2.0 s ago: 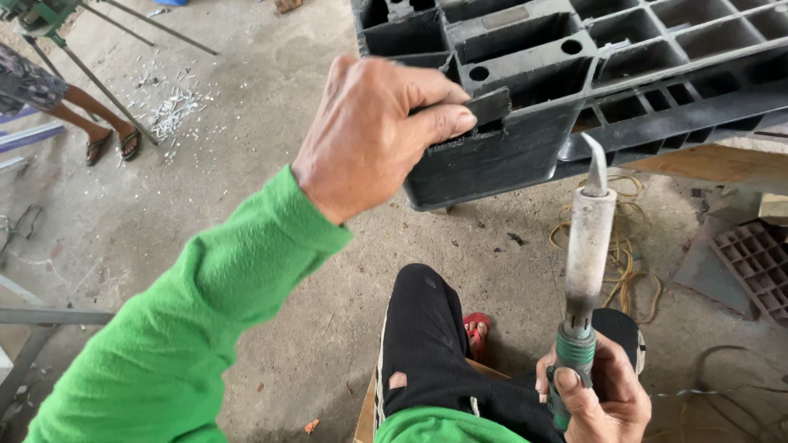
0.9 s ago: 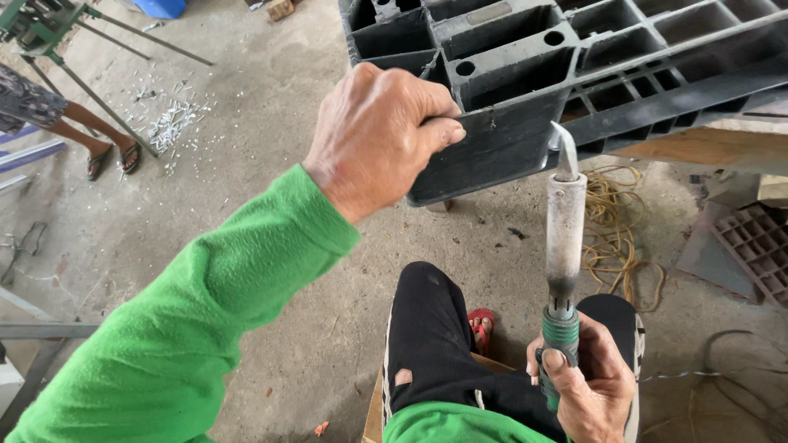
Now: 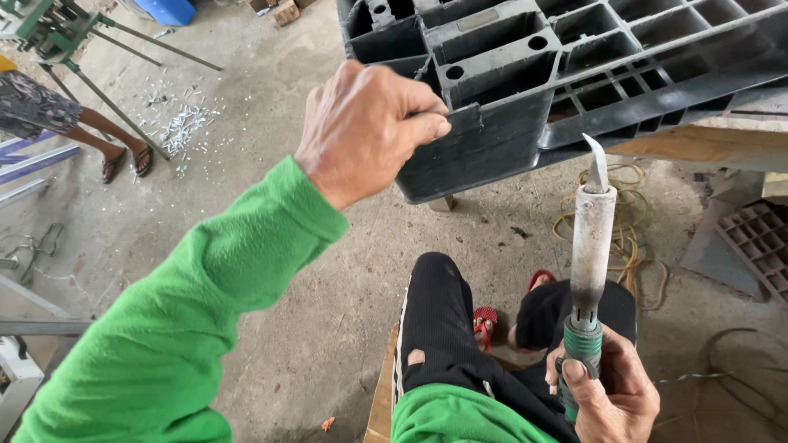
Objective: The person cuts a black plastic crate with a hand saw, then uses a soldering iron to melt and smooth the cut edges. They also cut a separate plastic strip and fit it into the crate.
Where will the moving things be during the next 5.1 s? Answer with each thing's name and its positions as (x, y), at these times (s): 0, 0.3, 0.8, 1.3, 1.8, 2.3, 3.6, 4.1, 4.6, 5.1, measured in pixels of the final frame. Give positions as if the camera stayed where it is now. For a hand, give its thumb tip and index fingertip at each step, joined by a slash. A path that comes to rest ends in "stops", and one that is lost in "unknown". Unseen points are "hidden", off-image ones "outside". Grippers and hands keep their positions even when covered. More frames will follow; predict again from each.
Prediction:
soldering iron with green handle: (587, 281) (575, 285) (572, 282) (573, 288) (569, 283) (567, 284) (560, 286) (565, 272) (569, 278) (533, 262)
small black plastic strip: (459, 121) (444, 96) (454, 112) (436, 64) (458, 110) (460, 120) (460, 129) (471, 129) (480, 124) (480, 133)
left hand: (437, 118)/(433, 121) (422, 114)/(409, 124) (425, 126)/(425, 117) (443, 83)/(429, 85) (440, 119)/(424, 114) (438, 129)/(428, 123) (443, 135)/(460, 118) (439, 114)/(450, 123) (465, 126)/(453, 129) (469, 147)/(473, 124)
right hand: (571, 365)/(581, 327) (563, 369)/(574, 331) (556, 365)/(567, 328) (557, 372)/(569, 334) (555, 364)/(568, 328) (551, 365)/(564, 328) (547, 365)/(559, 327) (547, 359)/(555, 320) (551, 357)/(563, 324) (533, 341)/(564, 309)

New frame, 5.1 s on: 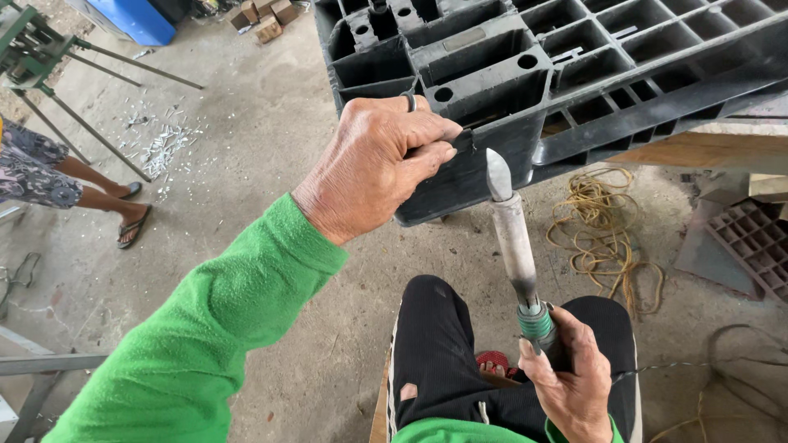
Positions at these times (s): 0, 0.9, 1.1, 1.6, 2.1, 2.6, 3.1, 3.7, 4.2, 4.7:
soldering iron with green handle: (521, 267) (515, 264) (513, 264) (515, 264) (514, 262) (512, 261) (523, 264) (512, 262) (508, 256) (498, 243)
small black plastic strip: (459, 141) (461, 155) (460, 154) (456, 156) (451, 158) (453, 158) (451, 157) (451, 160) (447, 161) (448, 152)
left hand: (450, 154)/(453, 134) (450, 172)/(457, 146) (452, 173)/(458, 144) (447, 172)/(453, 141) (441, 173)/(447, 142) (441, 176)/(449, 141) (440, 176)/(446, 143) (440, 178)/(448, 144) (439, 180)/(447, 144) (439, 172)/(449, 134)
right hand: (522, 344)/(551, 311) (521, 337)/(556, 303) (523, 334)/(568, 307) (523, 341)/(543, 300) (519, 337)/(538, 293) (514, 328)/(530, 288) (526, 329)/(539, 304) (515, 326)/(530, 294) (512, 318)/(523, 286) (504, 297)/(517, 264)

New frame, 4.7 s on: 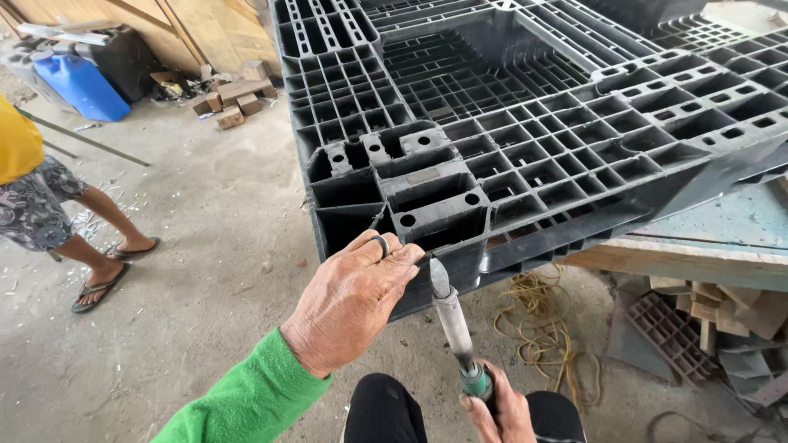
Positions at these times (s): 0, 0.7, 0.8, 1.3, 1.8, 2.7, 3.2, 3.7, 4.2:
soldering iron with green handle: (459, 341) (470, 336) (468, 337) (484, 353) (474, 349) (470, 344) (477, 342) (506, 339) (490, 347)
left hand: (413, 277)/(422, 248) (413, 274)/(417, 247) (413, 274)/(418, 248) (409, 276)/(414, 251) (412, 278)/(418, 253) (409, 281)/(414, 256) (414, 276)/(420, 254) (433, 290)/(446, 260) (424, 288)/(438, 262)
right hand: (467, 397)/(477, 363) (469, 391)/(479, 360) (466, 391)/(477, 360) (480, 411)/(489, 395) (478, 407)/(488, 384) (475, 407)/(482, 377) (481, 406)/(487, 378) (486, 380)/(492, 363) (491, 410)/(495, 386)

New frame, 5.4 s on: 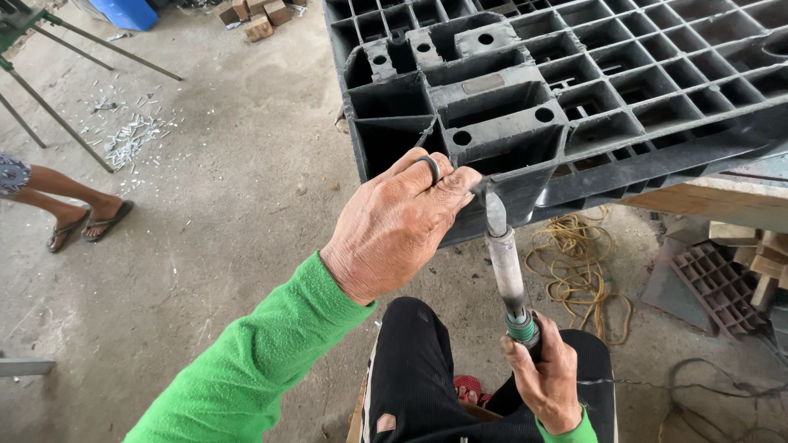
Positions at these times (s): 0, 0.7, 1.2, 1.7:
soldering iron with green handle: (508, 281) (507, 280) (490, 290) (482, 294)
left hand: (461, 203)/(472, 172) (462, 208)/(474, 174) (481, 205)/(505, 170) (456, 216)/(483, 177)
right hand: (506, 339)/(521, 314) (504, 337)/(517, 309) (500, 355)/(518, 324) (495, 352)/(511, 327)

